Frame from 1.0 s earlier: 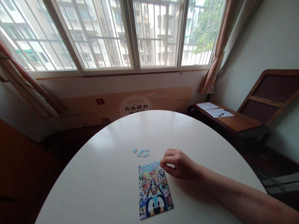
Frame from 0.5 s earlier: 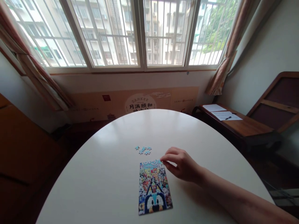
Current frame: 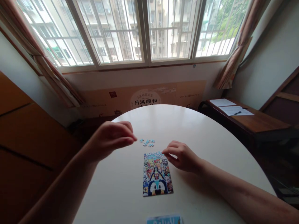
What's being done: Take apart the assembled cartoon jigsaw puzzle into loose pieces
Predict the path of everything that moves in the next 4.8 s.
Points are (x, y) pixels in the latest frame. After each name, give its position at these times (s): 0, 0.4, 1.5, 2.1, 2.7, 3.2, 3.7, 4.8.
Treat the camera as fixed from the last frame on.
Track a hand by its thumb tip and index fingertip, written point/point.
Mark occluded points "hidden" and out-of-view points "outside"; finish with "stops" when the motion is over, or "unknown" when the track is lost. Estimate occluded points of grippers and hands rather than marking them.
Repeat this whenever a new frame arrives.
light blue puzzle piece: hidden (145, 153) (147, 157) (148, 157) (148, 156) (147, 156) (147, 157) (141, 145)
right hand: (167, 155)/(162, 156) (161, 162)/(155, 159) (161, 177)/(153, 167) stops

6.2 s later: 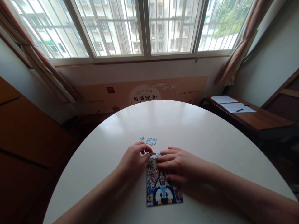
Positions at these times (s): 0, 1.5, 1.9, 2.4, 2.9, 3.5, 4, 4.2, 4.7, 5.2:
cartoon jigsaw puzzle: (163, 179) (158, 181) stops
blue patterned puzzle piece: (153, 155) (152, 157) (152, 157) (152, 155) (152, 155) (152, 156) (152, 158) (150, 156) (141, 143) hidden
left hand: (150, 153)/(152, 154) (152, 156)/(152, 157) (151, 157)/(152, 157) (149, 152)/(150, 153) (150, 154)/(153, 155) (151, 156)/(156, 156) (149, 156)/(153, 158) (149, 153)/(151, 154) (137, 139)/(139, 137) (141, 153)/(151, 156)
right hand: (166, 180)/(156, 171) (163, 178)/(157, 165) (164, 178)/(157, 164) (164, 177)/(156, 164) (165, 177)/(155, 161) (164, 177)/(155, 162) (165, 177)/(154, 160) (165, 177)/(156, 160) (165, 177)/(155, 161) (164, 177)/(156, 164)

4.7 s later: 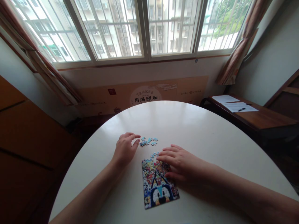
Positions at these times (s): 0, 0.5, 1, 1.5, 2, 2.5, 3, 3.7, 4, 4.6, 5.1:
cartoon jigsaw puzzle: (159, 182) (160, 182) (160, 183) (158, 186) (156, 186) (156, 188) stops
blue and white puzzle piece: (153, 156) (154, 154) (149, 146) (149, 146) (149, 146) (149, 146) (149, 146) (149, 146) (149, 146) (149, 146) hidden
left hand: (138, 139)/(141, 138) (143, 153)/(153, 156) (142, 150)/(151, 144) (154, 159)/(157, 155) (154, 159)/(155, 155) (153, 160)/(155, 156) (153, 160)/(155, 156) (153, 159)/(156, 158) (153, 159)/(156, 158) (151, 160)/(155, 160) (152, 157)/(155, 158)
right hand: (166, 177)/(156, 162) (165, 177)/(158, 164) (166, 175)/(158, 162) (167, 175)/(160, 165) (166, 175)/(159, 165) (165, 177)/(159, 166) (165, 178)/(160, 168) (165, 178)/(159, 167) (165, 177)/(160, 167) (166, 177)/(158, 163) (165, 178)/(158, 162)

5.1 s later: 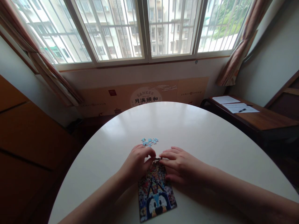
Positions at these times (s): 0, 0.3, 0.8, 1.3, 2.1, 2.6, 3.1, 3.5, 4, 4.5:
multicolored puzzle piece: (155, 161) (155, 160) (155, 159) (143, 146) (144, 147) hidden hidden hidden hidden hidden
left hand: (152, 158)/(155, 160) (153, 158)/(155, 159) (152, 157)/(154, 158) (141, 145)/(143, 146) (141, 142)/(144, 140) (157, 159)/(158, 159) (156, 157)/(157, 159) (156, 157)/(157, 159) stops
right hand: (165, 180)/(158, 164) (165, 180)/(158, 164) (165, 180)/(158, 165) (165, 180)/(158, 165) (165, 180)/(158, 166) (165, 180)/(158, 165) (165, 179)/(158, 165) (165, 179)/(159, 165) (165, 172)/(159, 165) (165, 171)/(159, 166)

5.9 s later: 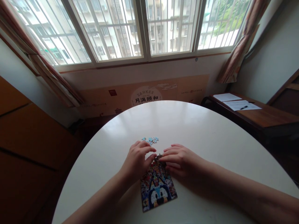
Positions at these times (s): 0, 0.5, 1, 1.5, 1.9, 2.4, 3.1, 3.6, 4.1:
pale patterned puzzle piece: (159, 157) (159, 157) (159, 156) (159, 156) (160, 156) (162, 151) (155, 148) stops
left hand: (155, 154)/(157, 153) (156, 157)/(157, 158) (156, 156)/(157, 158) stops
right hand: (167, 169)/(159, 163) (167, 167)/(159, 163) (168, 165)/(158, 162) (168, 163)/(159, 159) (169, 164)/(159, 158) (168, 158)/(161, 152) (167, 156)/(164, 151) (166, 155)/(160, 146) (167, 170)/(159, 167)

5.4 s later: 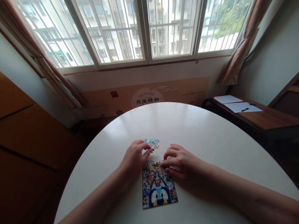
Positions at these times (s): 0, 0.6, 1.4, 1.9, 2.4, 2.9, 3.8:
dark patterned puzzle piece: hidden hidden (163, 154) (169, 149) (157, 146) stops
left hand: (150, 150)/(151, 152) (145, 145)/(150, 145) (160, 162)/(165, 157) (155, 159)/(157, 155) (147, 151)/(147, 152) (144, 169)/(133, 174) (152, 166)/(153, 167)
right hand: (167, 171)/(160, 168) (168, 168)/(160, 164) (170, 160)/(165, 161) (171, 155)/(166, 154) (169, 156)/(164, 148) (166, 159)/(160, 151) (165, 192)/(164, 186)

